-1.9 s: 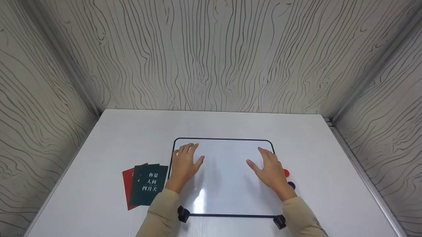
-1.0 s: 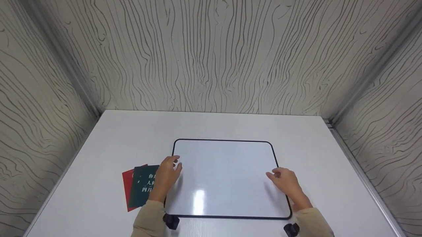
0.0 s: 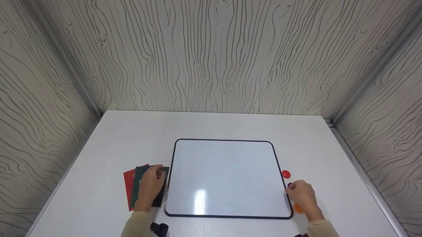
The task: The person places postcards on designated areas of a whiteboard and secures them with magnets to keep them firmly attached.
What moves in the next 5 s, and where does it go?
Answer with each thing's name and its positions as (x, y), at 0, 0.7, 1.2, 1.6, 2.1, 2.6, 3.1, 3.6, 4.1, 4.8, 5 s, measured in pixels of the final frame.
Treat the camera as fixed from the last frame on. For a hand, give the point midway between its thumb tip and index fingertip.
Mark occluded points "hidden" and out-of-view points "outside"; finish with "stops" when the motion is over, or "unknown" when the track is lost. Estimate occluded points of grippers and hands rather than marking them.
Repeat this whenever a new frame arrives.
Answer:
dark green postcard with three lines of white text: (152, 187) (152, 187) (152, 187) (152, 186) (152, 186) (152, 185) (151, 184) (151, 182) (153, 179) (163, 177) (167, 177)
left hand: (169, 175) (156, 181) (151, 186) (152, 188) (150, 190) (150, 192) (149, 188) (147, 185) (150, 183) (158, 181) (163, 181)

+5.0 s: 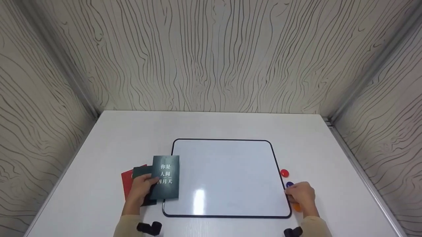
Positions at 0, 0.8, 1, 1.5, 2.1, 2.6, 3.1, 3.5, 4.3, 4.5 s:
dark green postcard with three lines of white text: (165, 177) (175, 179) (176, 180) (181, 181) (185, 183) (186, 184) (186, 184) stops
left hand: (161, 181) (172, 184) (174, 184) (179, 186) (183, 188) (183, 189) stops

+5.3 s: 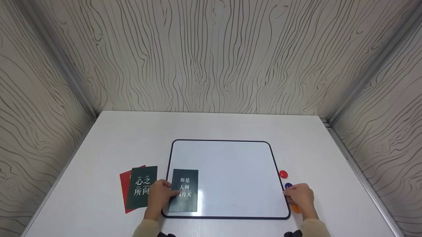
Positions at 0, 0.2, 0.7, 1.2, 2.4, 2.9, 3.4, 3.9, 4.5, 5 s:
right hand: (291, 198) (291, 198) (291, 198) (291, 198) (298, 201) (301, 208) (302, 212) stops

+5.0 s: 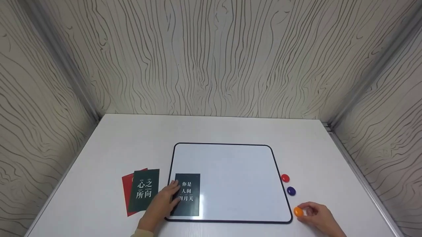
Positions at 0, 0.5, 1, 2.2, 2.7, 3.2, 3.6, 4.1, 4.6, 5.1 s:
round orange magnet: (299, 211) (297, 209) (293, 204) (279, 194) (273, 193) (266, 190) (263, 189) (257, 189) (249, 189) (242, 188)
right hand: (302, 217) (300, 214) (297, 209) (282, 200) (278, 199) (270, 196) (267, 195) (261, 195) (252, 195) (246, 194)

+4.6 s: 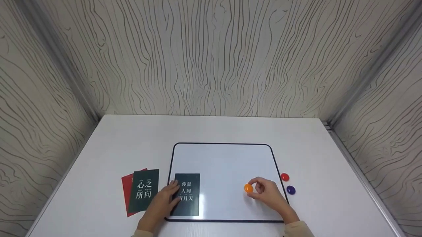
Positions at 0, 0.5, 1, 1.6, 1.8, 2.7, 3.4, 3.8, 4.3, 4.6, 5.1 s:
round orange magnet: (249, 188) (242, 188) (235, 188) (225, 185) (221, 184) (209, 184) (199, 179) (195, 175) (190, 174) stops
right hand: (252, 194) (246, 194) (238, 194) (229, 191) (226, 191) (214, 190) (204, 185) (199, 181) (195, 179) stops

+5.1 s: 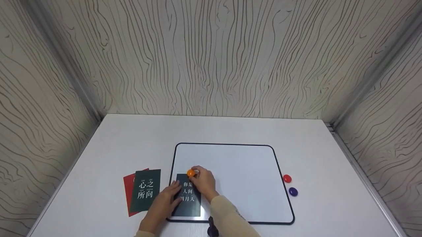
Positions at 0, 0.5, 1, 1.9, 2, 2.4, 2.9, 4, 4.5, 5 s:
left hand: (187, 198) (187, 198) (187, 198) (187, 198) (187, 198) (187, 197) (187, 198) (187, 197) (183, 193) (173, 190)
right hand: (196, 179) (196, 179) (196, 179) (196, 179) (197, 179) (197, 179) (198, 180) (197, 193) (203, 196) (218, 196)

